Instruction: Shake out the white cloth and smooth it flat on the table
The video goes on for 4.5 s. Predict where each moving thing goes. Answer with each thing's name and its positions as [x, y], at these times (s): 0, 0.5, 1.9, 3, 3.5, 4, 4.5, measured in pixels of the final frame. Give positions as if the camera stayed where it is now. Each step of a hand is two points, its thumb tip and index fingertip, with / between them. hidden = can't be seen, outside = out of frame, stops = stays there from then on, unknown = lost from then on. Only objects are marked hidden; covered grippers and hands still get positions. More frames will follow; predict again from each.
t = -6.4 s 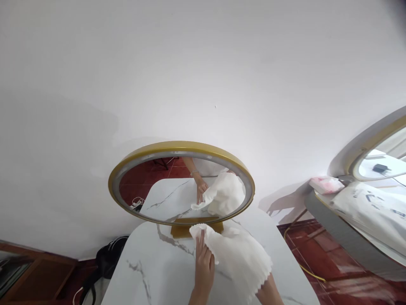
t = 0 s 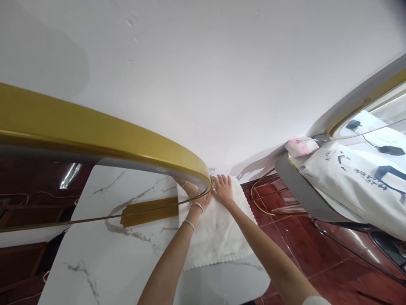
white scalloped-edge cloth: [214, 224] [216, 236] [227, 250] [224, 251] [216, 254] [173, 269] [174, 269]
left hand: [211, 189]/[209, 180] [205, 238]/[203, 221] [219, 289]/[217, 267] [217, 265]/[213, 246] [199, 218]/[188, 204] [161, 230]/[150, 216] [169, 231]/[169, 216]
right hand: [212, 184]/[212, 176] [229, 208]/[229, 195] [245, 277]/[250, 256] [236, 260]/[240, 241] [224, 269]/[221, 249] [177, 296]/[170, 274] [178, 229]/[174, 217]

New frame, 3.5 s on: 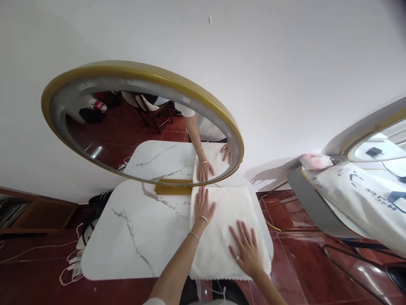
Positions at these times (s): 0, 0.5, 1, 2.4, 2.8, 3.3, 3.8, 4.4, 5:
white scalloped-edge cloth: [226, 230] [190, 233] [191, 233] [153, 236] [140, 231] [141, 223] [142, 213] [140, 217] [132, 222]
left hand: [214, 201]/[207, 187] [182, 204]/[176, 190] [188, 206]/[190, 193] [149, 254]/[150, 235] [135, 250]/[136, 232] [146, 197]/[146, 187] [142, 185]/[143, 179] [149, 196]/[145, 185] [121, 220]/[116, 209]
right hand: [231, 245]/[231, 227] [190, 254]/[188, 235] [196, 206]/[196, 193] [161, 217]/[159, 202] [148, 213]/[147, 198] [152, 199]/[155, 187] [148, 183]/[155, 184] [150, 198]/[153, 187] [132, 214]/[132, 205]

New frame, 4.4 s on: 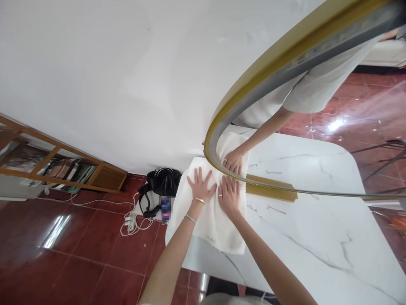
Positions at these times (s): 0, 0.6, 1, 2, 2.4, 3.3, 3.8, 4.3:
white scalloped-edge cloth: [209, 206] [202, 210] [213, 240] [201, 237] [255, 243] [263, 243] [267, 242] outside
left hand: [215, 184]/[211, 171] [191, 205]/[185, 192] [200, 236]/[196, 222] [189, 236]/[180, 224] [242, 232]/[240, 217] [240, 197]/[234, 196] [254, 202]/[247, 202] unknown
right hand: [221, 188]/[223, 176] [202, 202]/[199, 191] [207, 249]/[206, 227] [195, 249]/[192, 227] [248, 246]/[249, 228] [255, 267]/[259, 243] [252, 264]/[258, 242] [296, 241]/[378, 249]

